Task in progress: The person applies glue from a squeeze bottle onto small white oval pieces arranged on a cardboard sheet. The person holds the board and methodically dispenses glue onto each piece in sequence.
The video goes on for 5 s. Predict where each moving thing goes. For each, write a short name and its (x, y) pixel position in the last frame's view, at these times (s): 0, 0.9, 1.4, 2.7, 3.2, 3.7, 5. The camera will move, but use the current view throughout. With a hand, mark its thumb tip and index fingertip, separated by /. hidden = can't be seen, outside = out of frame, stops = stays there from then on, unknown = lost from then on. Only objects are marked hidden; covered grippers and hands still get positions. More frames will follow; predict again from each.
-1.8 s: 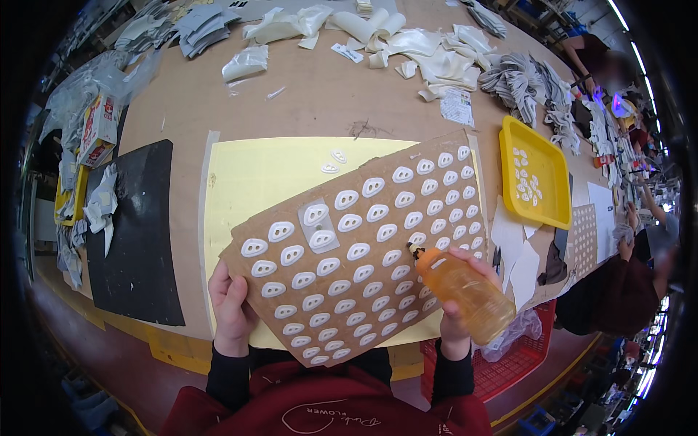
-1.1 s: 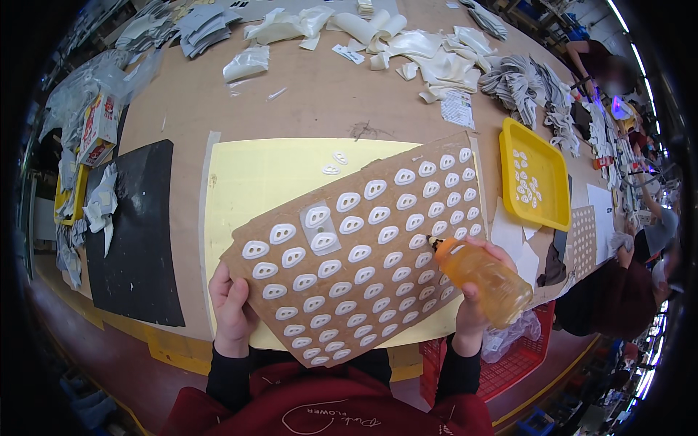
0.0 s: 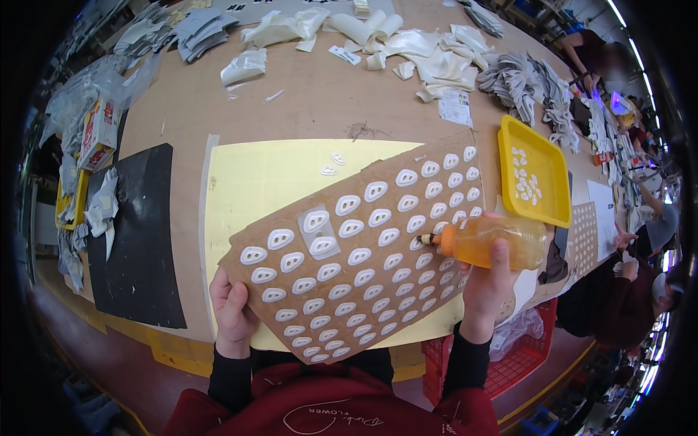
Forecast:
cardboard sheet with white oval pieces: hidden hidden (365, 250) (365, 249) (365, 249) (368, 252) (350, 275)
orange glue squeeze bottle: (492, 242) (477, 265) (492, 257) (441, 313) (451, 334) (468, 344) (479, 288)
right hand: (502, 240)/(494, 215) (449, 272)/(477, 232) (481, 258)/(497, 227) (412, 339)/(425, 249) (433, 372)/(420, 320) (449, 363)/(464, 300) (476, 301)/(491, 256)

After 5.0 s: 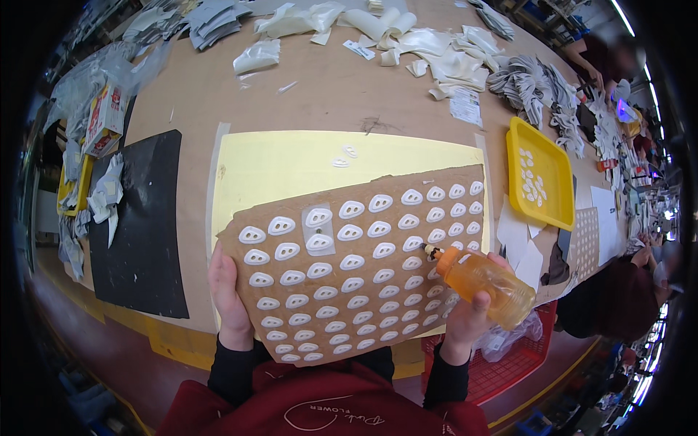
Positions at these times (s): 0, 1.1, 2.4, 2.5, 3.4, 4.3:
cardboard sheet with white oval pieces: (358, 267) (358, 268) (359, 267) (361, 268) (370, 281) (365, 282)
orange glue squeeze bottle: (485, 284) (468, 297) (472, 299) (484, 297) (527, 297) (495, 305)
left hand: (223, 254)/(239, 226) (222, 260)/(239, 230) (219, 260)/(239, 231) (220, 261)/(240, 231) (203, 356)/(197, 291) (218, 369)/(207, 301)
right hand: (483, 297)/(497, 254) (426, 312)/(474, 264) (438, 311)/(483, 263) (471, 310)/(499, 259) (539, 320)/(533, 259) (491, 325)/(503, 257)

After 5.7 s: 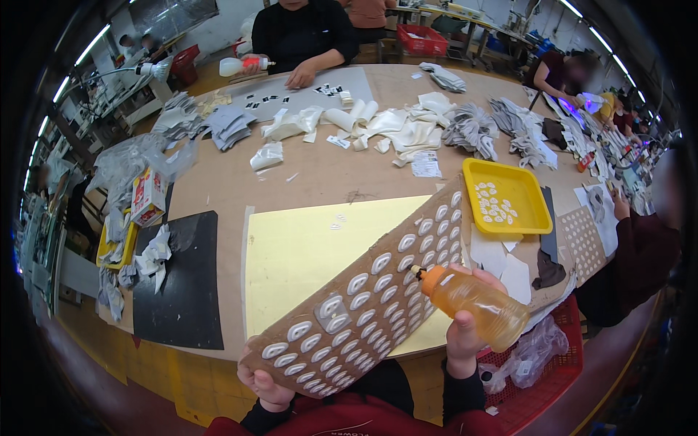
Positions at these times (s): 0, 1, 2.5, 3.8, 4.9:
cardboard sheet with white oval pieces: (368, 302) (370, 304) (359, 296) (349, 284) (359, 281)
orange glue squeeze bottle: (476, 304) (477, 311) (497, 308) (461, 356) (467, 348)
left hand: (256, 377)/(254, 342) (257, 380)/(263, 348) (243, 330)/(256, 300) (228, 305)/(250, 277) (223, 331)/(240, 295)
right hand: (457, 320)/(480, 269) (466, 328)/(486, 267) (514, 319)/(495, 278) (446, 369)/(459, 332) (449, 357)/(465, 324)

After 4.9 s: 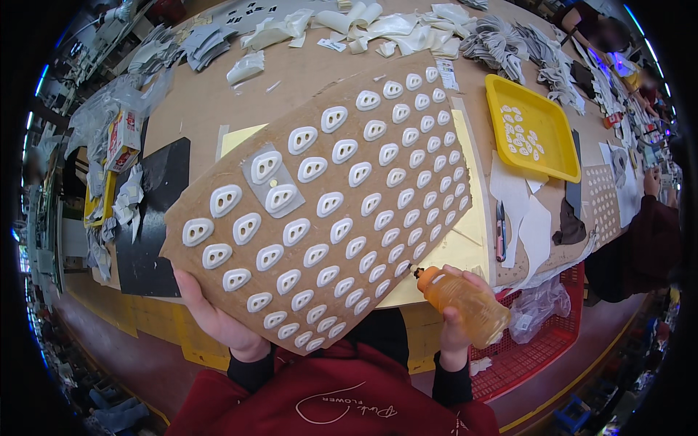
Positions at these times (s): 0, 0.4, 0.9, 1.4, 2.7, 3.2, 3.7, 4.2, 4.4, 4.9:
orange glue squeeze bottle: (465, 305) (454, 315) (453, 313) (479, 298) (450, 308) (449, 310) (465, 294) (478, 290) (469, 279) (457, 296)
right hand: (441, 314)/(466, 272) (429, 329)/(455, 283) (425, 321)/(455, 276) (476, 309)/(480, 267) (422, 319)/(455, 270) (417, 320)/(456, 272) (441, 299)/(470, 256) (480, 304)/(479, 258) (469, 288)/(477, 245) (446, 307)/(463, 255)

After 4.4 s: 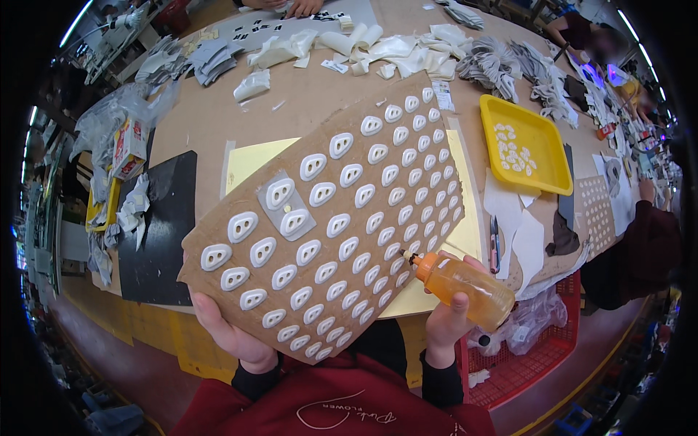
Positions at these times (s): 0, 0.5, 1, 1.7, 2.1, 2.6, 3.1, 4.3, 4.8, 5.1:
orange glue squeeze bottle: (465, 289) (453, 305) (448, 311) (445, 315) (461, 294) (461, 297) (466, 283) (451, 300) (461, 284) (466, 276)
right hand: (464, 296)/(472, 257) (443, 315)/(458, 267) (427, 322)/(452, 272) (413, 326)/(451, 278) (432, 301)/(465, 257) (440, 303)/(467, 264) (459, 292)/(470, 248) (423, 315)/(455, 255) (431, 294)/(467, 244) (442, 283)/(474, 242)

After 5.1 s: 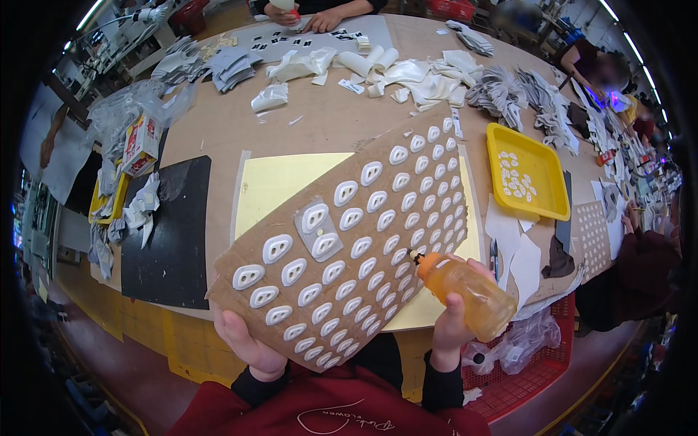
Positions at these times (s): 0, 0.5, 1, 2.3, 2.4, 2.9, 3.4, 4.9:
cardboard sheet with white oval pieces: (357, 243) (373, 236) stops
orange glue squeeze bottle: (468, 293) (490, 296) (506, 262) hidden hidden hidden hidden hidden
left hand: (217, 317)/(226, 265) (254, 265)/(243, 234) (262, 252)/(251, 226) (113, 148)/(106, 147) (87, 194)/(78, 195) (213, 237)/(209, 224) (268, 210)/(263, 193) (276, 228)/(264, 209)
right hand: (446, 299)/(476, 262) (499, 304)/(490, 265) (520, 239)/(496, 223) (396, 158)/(379, 159) (401, 158)/(384, 159) (407, 162)/(390, 164) (419, 168)/(401, 168) (482, 212)/(461, 206)

